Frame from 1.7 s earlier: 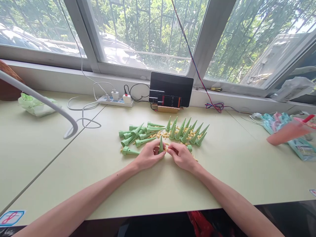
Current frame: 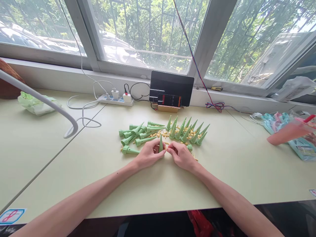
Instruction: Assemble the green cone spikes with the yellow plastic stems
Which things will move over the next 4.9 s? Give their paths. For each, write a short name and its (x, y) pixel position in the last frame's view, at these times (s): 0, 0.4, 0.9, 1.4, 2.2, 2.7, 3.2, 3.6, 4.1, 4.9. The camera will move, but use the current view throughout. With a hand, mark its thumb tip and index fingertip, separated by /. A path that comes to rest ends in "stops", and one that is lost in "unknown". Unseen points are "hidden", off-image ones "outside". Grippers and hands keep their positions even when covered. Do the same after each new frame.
green cone spike: (161, 144) (161, 144) (161, 144) (161, 144) (163, 143) (164, 144) (165, 145) (166, 146) (169, 148) (174, 147)
left hand: (168, 151)/(166, 150) (167, 151)/(166, 150) (166, 151)/(165, 150) (166, 151)/(165, 150) (164, 149)/(167, 145) (165, 148)/(166, 147) (166, 150)/(165, 147) (168, 151)/(167, 144) (168, 155)/(169, 145) (165, 154)/(170, 157)
right hand: (168, 149)/(169, 153) (168, 149)/(169, 153) (168, 149)/(170, 153) (168, 149)/(169, 153) (172, 142)/(169, 146) (171, 143)/(169, 145) (172, 143)/(170, 143) (167, 149)/(166, 145) (169, 148)/(169, 150) (176, 144)/(176, 146)

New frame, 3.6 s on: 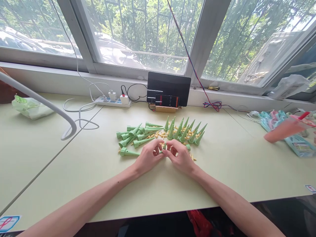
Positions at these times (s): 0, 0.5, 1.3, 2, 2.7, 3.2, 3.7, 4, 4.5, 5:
green cone spike: (164, 147) (167, 149) (169, 149) (158, 124) stops
left hand: (166, 152)/(165, 145) (167, 156)/(167, 145) (163, 155)/(169, 158) (163, 164)/(169, 166) stops
right hand: (165, 150)/(164, 146) (167, 149)/(167, 150) (174, 144)/(174, 146) (159, 121)/(158, 124) (164, 120)/(159, 122) (165, 122)/(161, 124) (162, 120)/(161, 121) (160, 118)/(158, 120) (146, 134)/(144, 131) (149, 132)/(147, 133)

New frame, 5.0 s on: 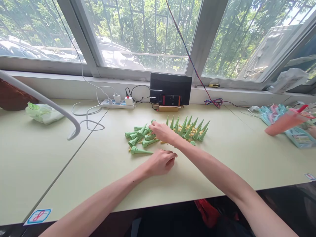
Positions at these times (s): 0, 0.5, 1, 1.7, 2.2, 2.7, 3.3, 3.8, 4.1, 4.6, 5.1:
green cone spike: (153, 128) (158, 124) (163, 143) (160, 133) (160, 133) (161, 133) (165, 132) (164, 133) (161, 132) (161, 137) (162, 137)
left hand: (170, 159)/(176, 160) (168, 150)/(172, 151) (161, 135)/(166, 141) (163, 135)/(158, 132) (165, 136)/(161, 131) (165, 137)/(162, 132) (168, 139)/(166, 136) (170, 140)/(167, 136) (168, 140)/(163, 139) (171, 143)/(166, 141) (172, 144)/(168, 142)
right hand: (154, 131)/(153, 132) (162, 126)/(158, 123) (169, 146)/(164, 141) (171, 143)/(166, 139) (169, 144)/(164, 141) (170, 143)/(165, 139) (169, 143)/(166, 145) (171, 141)/(167, 143) (175, 138)/(171, 138) (172, 143)/(168, 143) (172, 142)/(169, 143)

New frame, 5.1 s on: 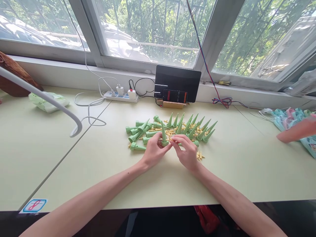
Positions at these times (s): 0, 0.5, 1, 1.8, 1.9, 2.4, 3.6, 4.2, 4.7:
right hand: (174, 141)/(171, 141) (176, 138)/(173, 138) (175, 138)/(174, 136) (177, 138)/(174, 137) (177, 138)/(174, 137) (175, 138)/(173, 138) (176, 137)/(178, 146) (176, 137)/(175, 138) (176, 138)/(176, 141)

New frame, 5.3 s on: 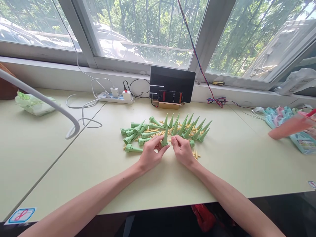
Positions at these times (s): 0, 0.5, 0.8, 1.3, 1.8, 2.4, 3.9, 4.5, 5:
green cone spike: (165, 137) (164, 135) (162, 133) (162, 134) (164, 136) (164, 135) (166, 137) (165, 136) (163, 131)
right hand: (172, 138)/(174, 147) (171, 137)/(171, 144) (171, 138)/(167, 137) (168, 140)/(168, 141) (168, 142)/(169, 144) (168, 142)/(170, 144) (169, 140)/(170, 148) (170, 138)/(171, 148) (168, 140)/(166, 141)

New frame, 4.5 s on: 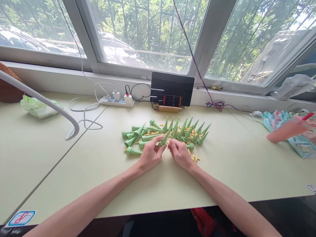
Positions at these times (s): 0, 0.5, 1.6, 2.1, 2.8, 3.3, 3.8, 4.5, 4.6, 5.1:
green cone spike: (165, 139) (164, 134) (169, 137) (165, 141) (166, 145) (166, 146) (167, 148) (167, 145) (167, 145) (169, 144)
left hand: (167, 146)/(167, 139) (166, 144)/(165, 137) (165, 143)/(169, 139) (161, 138)/(159, 152) (165, 140)/(162, 154) (166, 141)/(162, 153) (167, 144)/(162, 153) (167, 145)/(161, 153) (167, 145)/(163, 153) (165, 147)/(171, 147)
right hand: (171, 141)/(171, 151) (168, 143)/(166, 144) (169, 142)/(170, 148) (171, 141)/(169, 145) (170, 144)/(169, 148) (170, 142)/(169, 148) (171, 141)/(172, 148) (171, 142)/(173, 149) (171, 141)/(174, 149) (172, 142)/(178, 151)

